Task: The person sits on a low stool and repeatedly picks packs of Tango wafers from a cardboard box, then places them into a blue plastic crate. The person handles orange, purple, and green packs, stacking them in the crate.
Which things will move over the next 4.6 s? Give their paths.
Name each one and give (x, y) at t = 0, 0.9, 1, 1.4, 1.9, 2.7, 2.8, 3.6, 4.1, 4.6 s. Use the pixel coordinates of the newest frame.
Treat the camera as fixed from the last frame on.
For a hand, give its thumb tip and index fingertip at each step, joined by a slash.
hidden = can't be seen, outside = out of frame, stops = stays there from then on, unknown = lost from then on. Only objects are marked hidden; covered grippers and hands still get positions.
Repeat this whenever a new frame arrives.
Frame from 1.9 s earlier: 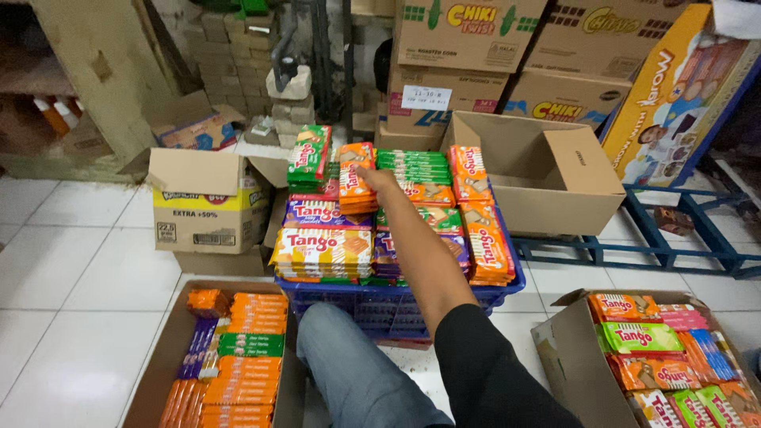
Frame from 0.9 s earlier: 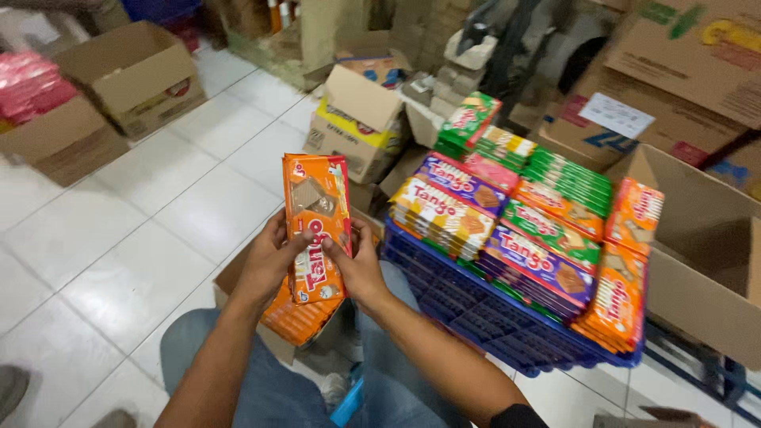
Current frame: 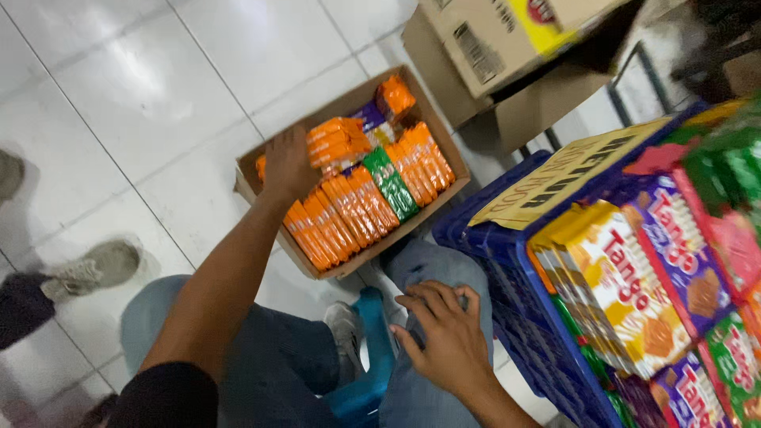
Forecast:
stack of orange Tango wafer packs: (319, 147) (308, 174) (307, 174) (305, 176) (310, 174) (311, 172) (312, 174) (318, 187) stops
left hand: (325, 172)/(304, 137) (306, 192)/(301, 163) (306, 187)/(300, 169) (300, 187)/(297, 172) (303, 183)/(309, 163) (312, 176)/(321, 156) (311, 176)/(321, 154) (384, 262)/(381, 224) (505, 317)/(516, 317) outside
right hand: (391, 328)/(397, 303) (388, 306)/(394, 291) (388, 306)/(395, 292) (387, 309)/(394, 293) (386, 309)/(393, 292) (388, 302)/(396, 290) (390, 303)/(397, 289) (439, 322)/(439, 317) (477, 347)/(473, 336) outside/(492, 411)

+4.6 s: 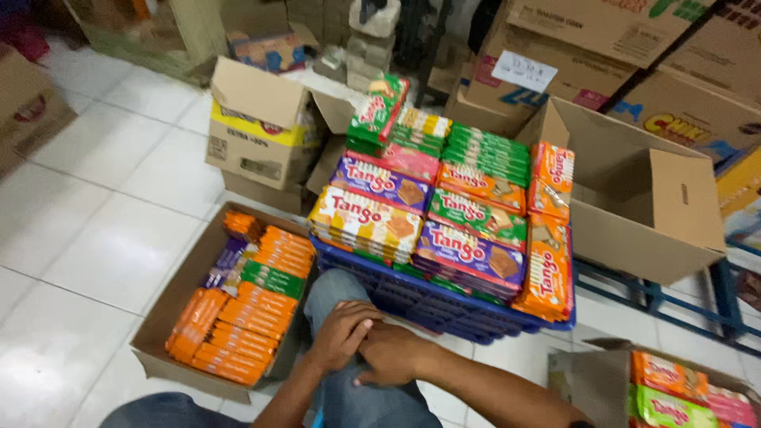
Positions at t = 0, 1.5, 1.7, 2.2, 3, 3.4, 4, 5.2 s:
stack of green Tango wafer packs: (378, 112) (384, 120) (385, 120) (258, 224) (195, 295) (172, 293) (182, 307) (182, 319)
left hand: (372, 324)/(383, 322) (361, 331)/(368, 327) (361, 330)/(370, 328) (254, 288)/(256, 259) (202, 324)/(173, 295) (182, 308)/(163, 283) (181, 317)/(172, 296) (215, 305)/(190, 300)
right hand: (356, 385)/(354, 348) (350, 138)/(384, 125) (352, 137)/(389, 121) (279, 291)/(284, 226) (305, 384)/(294, 361) (299, 346)/(294, 342) (296, 332)/(299, 336) (324, 341)/(331, 352)

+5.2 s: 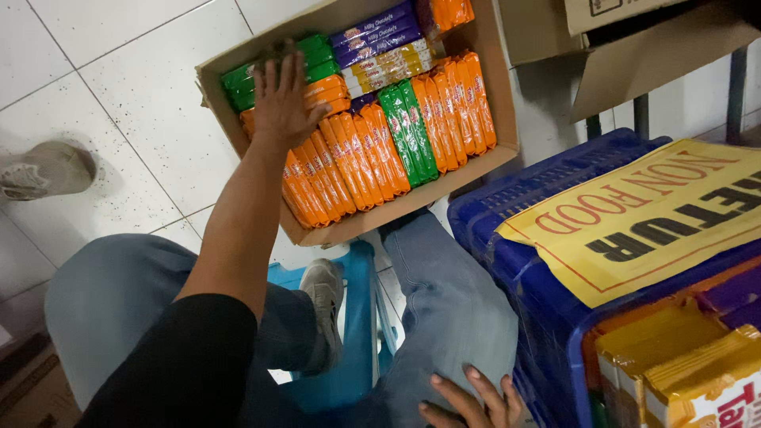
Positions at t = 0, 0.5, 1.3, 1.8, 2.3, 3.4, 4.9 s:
left hand: (330, 103)/(306, 55) (331, 118)/(325, 72) (348, 117)/(341, 70) (339, 128)/(320, 91) (307, 188)/(303, 156) outside outside
right hand: (432, 408)/(423, 405) (433, 424)/(428, 404) (433, 423)/(428, 403) outside/(429, 406) outside/(435, 420) outside outside

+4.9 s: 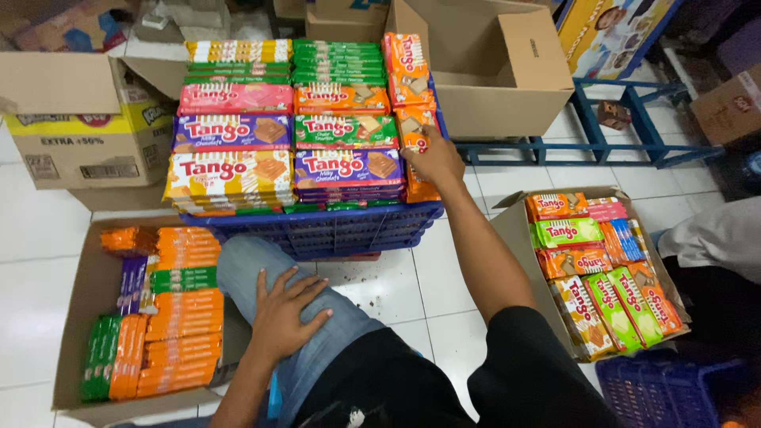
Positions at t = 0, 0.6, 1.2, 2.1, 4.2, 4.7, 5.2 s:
stack of orange Tango wafer packs: (419, 152) (428, 143) (184, 251) (88, 261) (150, 276) (152, 274) (145, 272)
left hand: (332, 314)/(329, 284) (330, 311)/(325, 283) (215, 290)/(174, 250) (107, 272)/(66, 267) (150, 269)/(137, 261) (151, 263)/(136, 264) (148, 261)/(125, 251)
right hand: (404, 152)/(425, 128) (422, 147)/(442, 115) (207, 278)/(200, 211) (198, 304)/(191, 296) (410, 312)/(400, 297) unknown

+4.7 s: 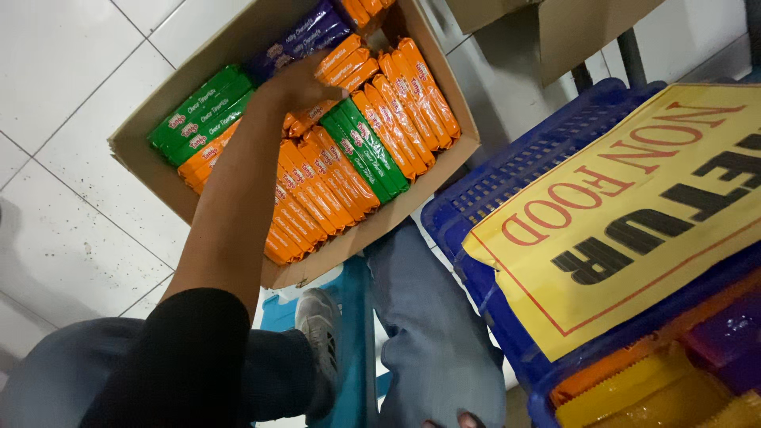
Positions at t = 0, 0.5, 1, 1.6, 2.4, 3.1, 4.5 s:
stack of orange Tango wafer packs: (332, 83) (328, 77) (314, 84) stops
stack of orange Tango wafer packs: hidden hidden hidden hidden outside hidden (236, 64)
left hand: (347, 94)/(330, 50) (347, 85)/(340, 27) (367, 279)/(368, 268) outside outside outside (249, 77)/(245, 9)

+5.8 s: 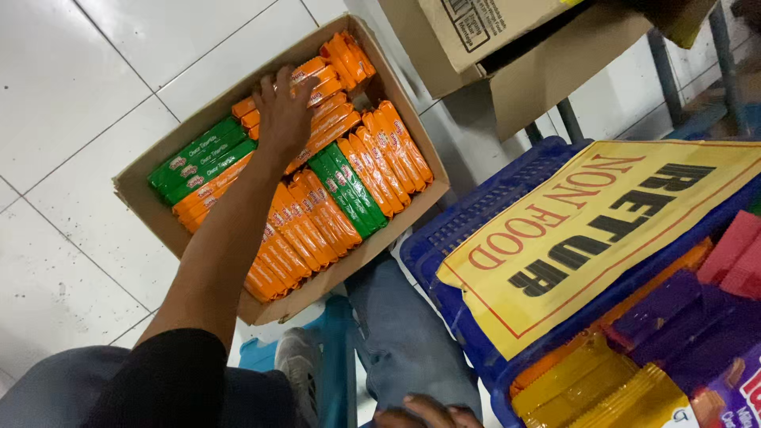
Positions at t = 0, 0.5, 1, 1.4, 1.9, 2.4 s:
left hand: (311, 107)/(316, 83) (338, 151)/(328, 107) (332, 158)/(336, 122) (354, 259)/(344, 221) (289, 290)/(293, 275) outside

